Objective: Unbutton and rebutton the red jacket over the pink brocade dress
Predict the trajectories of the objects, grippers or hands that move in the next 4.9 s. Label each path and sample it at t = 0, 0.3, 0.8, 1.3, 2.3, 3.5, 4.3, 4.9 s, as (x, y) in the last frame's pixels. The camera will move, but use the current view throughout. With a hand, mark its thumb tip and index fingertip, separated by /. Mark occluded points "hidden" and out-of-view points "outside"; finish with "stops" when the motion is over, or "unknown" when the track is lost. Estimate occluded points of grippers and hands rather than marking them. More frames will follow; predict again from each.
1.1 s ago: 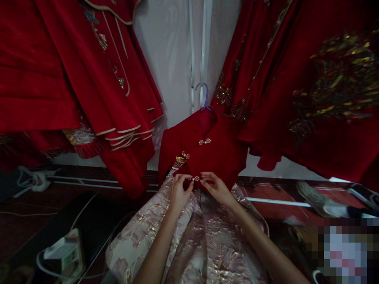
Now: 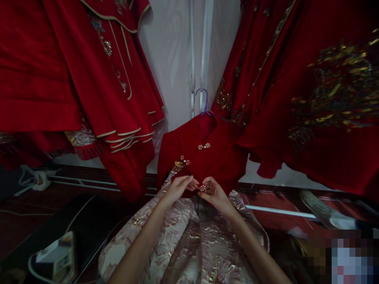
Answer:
short red jacket with flower buttons: (203, 158) (204, 159) (205, 160) (206, 160) (211, 162) (201, 134) (171, 177) (171, 177)
pink brocade dress: (192, 241) (192, 241) (192, 241) (192, 241) (192, 241) (192, 241) (200, 216) (198, 223)
left hand: (194, 177)/(197, 183) (182, 161)/(184, 161) (186, 160)/(186, 161) (186, 160)/(186, 160) (209, 148)/(209, 147) (173, 140)/(174, 141) (178, 132)/(180, 134) (175, 156)/(172, 160)
right hand: (198, 192)/(203, 186) (195, 193)/(197, 191) (197, 191)/(197, 190) (198, 190)/(198, 189) (201, 189)/(200, 187) (241, 133)/(236, 129) (243, 130)/(240, 130) (253, 149)/(250, 151)

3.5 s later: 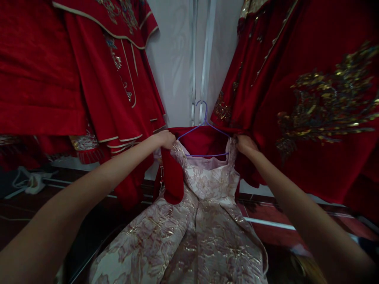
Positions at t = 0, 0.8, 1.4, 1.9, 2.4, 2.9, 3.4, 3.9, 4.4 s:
short red jacket with flower buttons: (198, 144) (168, 183) (168, 183) (168, 183) (168, 183) (168, 183) (168, 183) (168, 183) (166, 180)
pink brocade dress: (195, 225) (195, 225) (193, 233) (197, 236) (195, 238) (195, 237) (193, 232) (192, 227) (192, 227)
left hand: (172, 148)/(173, 148) (177, 140)/(179, 141) (173, 163)/(170, 167) (205, 163)/(204, 166) (205, 163)/(205, 166) (199, 152)/(202, 154) unknown
right hand: (237, 143)/(233, 139) (238, 141)/(236, 140) (248, 160)/(245, 161) (264, 156)/(264, 156) (260, 147)/(258, 146) (233, 138)/(235, 139) (235, 136)/(239, 138) (233, 138)/(237, 141) (232, 137)/(237, 142)

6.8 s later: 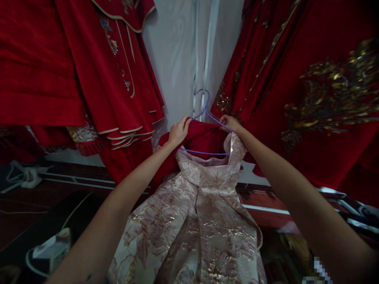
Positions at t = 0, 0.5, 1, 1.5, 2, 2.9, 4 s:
short red jacket with flower buttons: (198, 138) (206, 139) (210, 137) (210, 140) (207, 150) (210, 155) (212, 156)
left hand: (191, 121)/(191, 121) (193, 124)/(191, 122) (183, 122)/(181, 121) (188, 144)/(187, 140) (205, 152)/(203, 147) (205, 157)/(206, 154) (209, 156)/(209, 157)
right hand: (219, 129)/(221, 124) (265, 130)/(262, 126) (261, 129)/(258, 128) (223, 136)/(226, 134) (213, 141)/(213, 140) (213, 153)/(211, 148) (212, 153)/(210, 144)

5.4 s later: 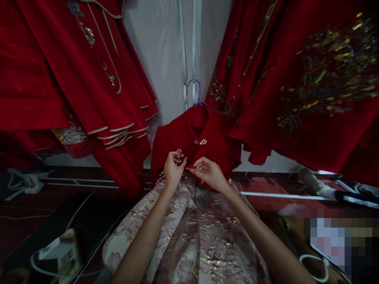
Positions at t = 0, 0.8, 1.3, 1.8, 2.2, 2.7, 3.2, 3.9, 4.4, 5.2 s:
left hand: (185, 159)/(179, 155) (183, 152)/(180, 149) (180, 151)/(178, 151) (180, 150)/(179, 150) (180, 155)/(180, 152) (181, 153)/(180, 151) (180, 154)/(180, 152) (181, 176)/(184, 169) (183, 174)/(185, 172) (184, 176)/(186, 172)
right hand: (192, 172)/(195, 168) (190, 156)/(192, 153) (190, 158)/(192, 157) (189, 154)/(190, 151) (186, 152)/(187, 149) (185, 152)/(184, 150) (184, 152)/(183, 148) (199, 169)/(196, 167) (196, 175)/(198, 175) (189, 171)/(189, 171)

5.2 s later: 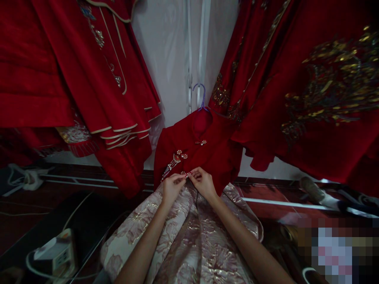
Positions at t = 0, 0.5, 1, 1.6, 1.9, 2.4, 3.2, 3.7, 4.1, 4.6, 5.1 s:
short red jacket with flower buttons: (200, 152) (200, 153) (200, 152) (200, 153) (201, 153) (201, 155) (205, 154) (205, 155) (202, 152) (199, 132) (202, 130)
left hand: (185, 179)/(187, 175) (170, 177)/(171, 173) (186, 179)/(189, 176) (188, 179)/(189, 178) (188, 167)/(187, 165) (186, 156)/(185, 157) (205, 146)/(204, 146) (204, 145)/(206, 142) (203, 143)/(207, 143) (180, 136)/(172, 142) unknown
right hand: (190, 174)/(191, 174) (209, 181)/(206, 177) (198, 191)/(196, 176) (193, 182)/(193, 176) (198, 182)/(198, 182) (201, 183)/(202, 182) (213, 196)/(214, 192) (210, 194)/(213, 191) (205, 167)/(206, 160) (216, 126)/(223, 127) (232, 124)/(233, 127)

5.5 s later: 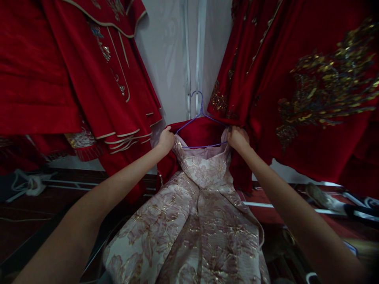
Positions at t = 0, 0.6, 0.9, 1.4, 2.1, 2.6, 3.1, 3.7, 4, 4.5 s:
short red jacket with flower buttons: (201, 136) (202, 136) (203, 138) (169, 171) stops
left hand: (180, 137)/(172, 144) (187, 140)/(183, 142) (173, 140)/(174, 140) (174, 160)/(174, 162) (175, 136)/(177, 135) (165, 143)/(166, 146) (198, 157)/(198, 157) (201, 156)/(202, 160) (201, 158)/(203, 162) (201, 160)/(202, 161)
right hand: (231, 132)/(232, 130) (231, 131)/(233, 129) (234, 132)/(235, 133) (242, 129)/(241, 128) (237, 128)/(235, 128) (252, 135)/(249, 136) (234, 141)/(231, 142) (255, 135)/(252, 135) stops

